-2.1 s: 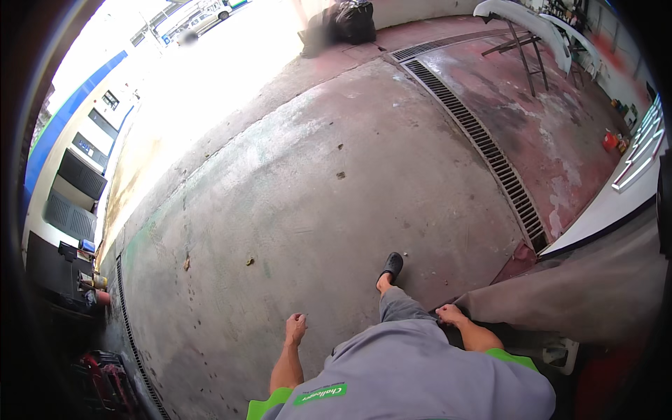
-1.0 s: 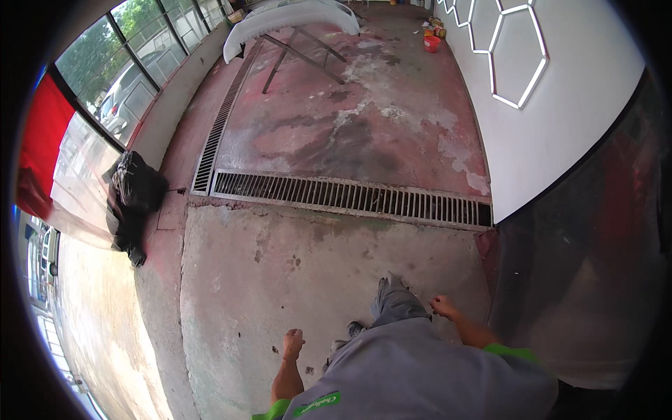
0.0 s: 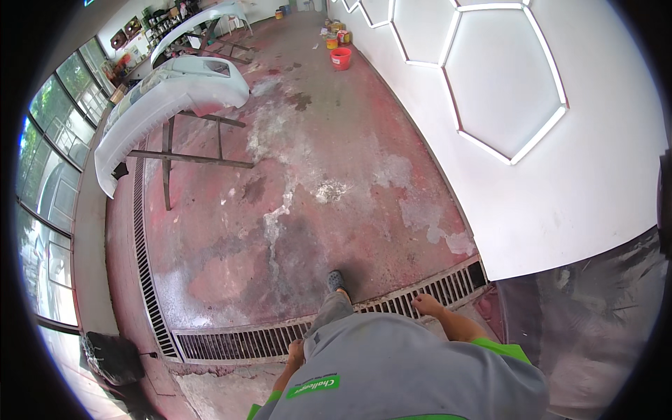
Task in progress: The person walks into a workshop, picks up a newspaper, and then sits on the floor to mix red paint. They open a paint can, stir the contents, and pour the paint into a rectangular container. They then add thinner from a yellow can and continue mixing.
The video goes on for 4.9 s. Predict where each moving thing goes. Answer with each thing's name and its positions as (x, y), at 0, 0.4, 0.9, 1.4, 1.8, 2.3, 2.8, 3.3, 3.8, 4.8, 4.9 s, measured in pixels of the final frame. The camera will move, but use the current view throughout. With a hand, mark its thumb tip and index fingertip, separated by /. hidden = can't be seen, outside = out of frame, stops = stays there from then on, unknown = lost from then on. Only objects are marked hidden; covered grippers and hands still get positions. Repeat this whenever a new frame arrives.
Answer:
left hand: (305, 339)/(306, 341) (284, 206)/(284, 210) (292, 197)/(291, 196) (270, 115)/(270, 121) (257, 87)/(257, 92) (247, 95)/(249, 100) (197, 87)/(198, 92) (191, 95)/(192, 99) (164, 106)/(165, 110) (130, 113)/(130, 116) (129, 111)/(130, 114)
right hand: (411, 300)/(415, 305) (405, 260)/(405, 268) (389, 126)/(390, 131) (351, 94)/(351, 98) (330, 80)/(331, 84) (266, 47)/(268, 49) (244, 61)/(247, 63) (199, 64)/(201, 65) (162, 64)/(163, 66) (158, 94)/(159, 96) (158, 99)/(159, 101)

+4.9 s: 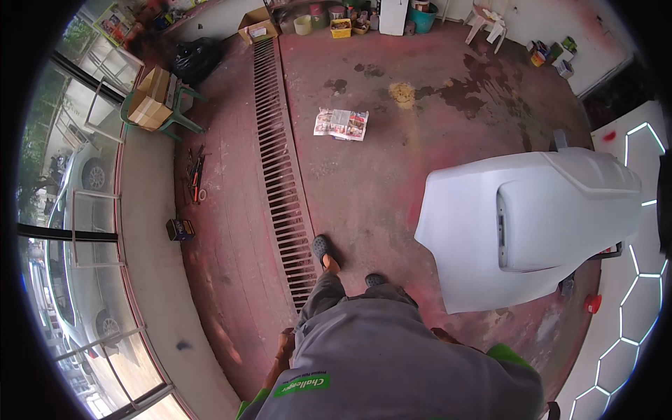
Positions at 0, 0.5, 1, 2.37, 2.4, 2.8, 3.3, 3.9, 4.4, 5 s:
folded newspaper: (341, 124) (341, 124) (341, 124) (359, 91) (359, 88) (352, 47) (346, 36) (343, 32) stops
left hand: (296, 330)/(296, 329) (285, 173)/(287, 175) (296, 126)/(290, 123) (295, 86)/(289, 83) (298, 84)/(291, 82) (299, 66)/(289, 73) (311, 64)/(299, 76) (311, 70)/(299, 84) (297, 66)/(294, 76) (280, 107)/(281, 113)
right hand: (421, 332)/(422, 334) (399, 218)/(401, 228) (374, 113)/(374, 125) (362, 92)/(368, 108) (364, 88)/(370, 104) (358, 48)/(354, 56) (351, 37)/(346, 45) (345, 35)/(352, 46) (313, 40)/(317, 43) (374, 49)/(374, 51)

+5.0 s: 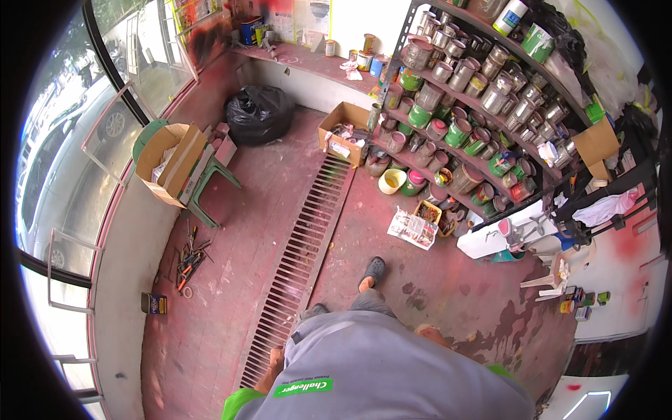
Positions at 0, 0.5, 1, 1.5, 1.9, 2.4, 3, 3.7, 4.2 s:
left hand: (286, 345)/(284, 345) (285, 314)/(283, 315) (291, 346)/(288, 347) (288, 336)/(286, 336) (284, 327)/(281, 327) (292, 308)/(287, 309) (331, 256)/(331, 252) (421, 259)/(414, 256) (459, 256)/(457, 253)
right hand: (419, 334)/(418, 332) (416, 331)/(415, 330) (414, 331)/(412, 332) (420, 335)/(417, 337) (406, 352)/(405, 356) (405, 351)/(402, 354) (433, 328)/(427, 332) (342, 365)/(344, 364) (407, 352)/(401, 350)

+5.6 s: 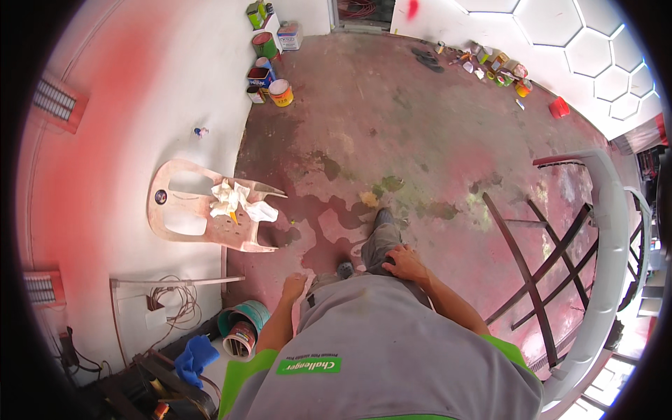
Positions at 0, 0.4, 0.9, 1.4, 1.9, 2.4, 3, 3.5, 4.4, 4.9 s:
blue rectangular open tin with red interior: (259, 77) (259, 77) (259, 77) (259, 77) (256, 87) (260, 67) (293, 31) (341, 25) (322, 54) (316, 58)
left hand: (306, 276)/(303, 280) (318, 182)/(313, 187) (289, 113)/(294, 117) (271, 70)/(280, 73) (263, 91)/(267, 90) (270, 71)/(272, 72) (297, 38)/(301, 40) (343, 32)/(347, 34) (319, 60)/(324, 62) (314, 62)/(318, 65)
right hand: (383, 266)/(389, 257) (379, 175)/(381, 176) (358, 96)/(365, 103) (353, 52)/(356, 52) (357, 53)/(362, 47) (351, 56)/(357, 55) (338, 62)/(346, 74) (364, 33)/(369, 42) (330, 41)/(332, 47) (331, 44)/(332, 44)

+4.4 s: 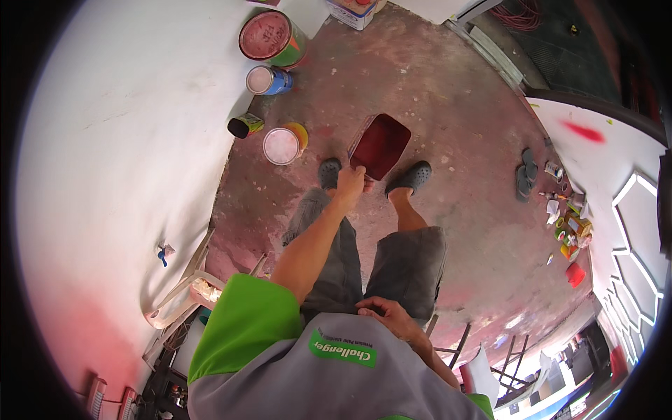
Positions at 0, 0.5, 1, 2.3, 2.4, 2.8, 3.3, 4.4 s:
blue rectangular open tin with red interior: (379, 146) (375, 94) stops
green Challenger paint can: (271, 39) (271, 39) (271, 39) (284, 71) (286, 81) (290, 99) (283, 101) (294, 100)
left hand: (363, 167)/(369, 175) (364, 111)/(369, 118) (334, 83)/(323, 77) (282, 68)/(255, 32) (285, 84)/(259, 46) (294, 104)/(269, 73) (293, 109)/(267, 82) (305, 106)/(281, 80)
right hand: (361, 311)/(359, 309) (406, 146)/(411, 137) (407, 147)/(416, 129) (395, 152)/(404, 139) (392, 152)/(400, 139) (391, 154)/(399, 139) (386, 151)/(394, 136) (385, 153)/(391, 135)

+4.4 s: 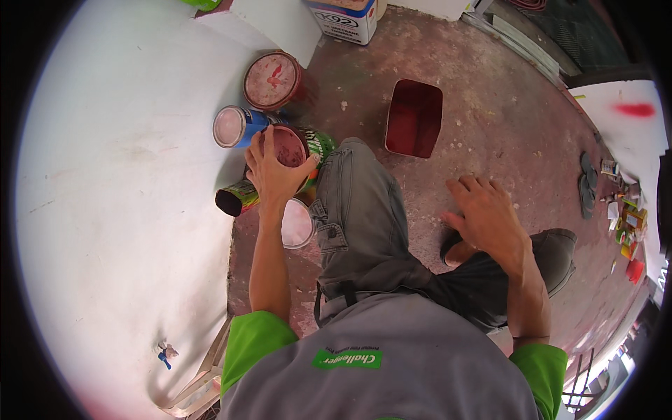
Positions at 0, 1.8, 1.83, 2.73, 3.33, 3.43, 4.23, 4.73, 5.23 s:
silver can with red paint drips: (281, 85) (409, 97) (427, 109) (418, 162) (460, 189) (461, 190) (461, 194) (464, 196) (466, 196)
round red-stained can lid: (270, 80) (347, 100) (375, 111) (449, 186) (468, 191) (469, 192) (469, 201) (477, 218) (489, 240)
left hand: (313, 160)/(271, 126) (387, 174)/(287, 11) (406, 195)/(334, 18) (422, 158)/(387, 134) (431, 180)/(448, 198) (435, 179)/(452, 202) (443, 172)/(467, 189) (439, 171)/(468, 189) (433, 175)/(420, 192)
right hand: (450, 215)/(454, 183) (498, 236)/(512, 206) (503, 234)/(517, 203) (459, 175)/(433, 166) (448, 193)/(493, 177) (452, 197)/(495, 182) (461, 193)/(477, 170) (498, 234)/(499, 219) (503, 267)/(505, 256)

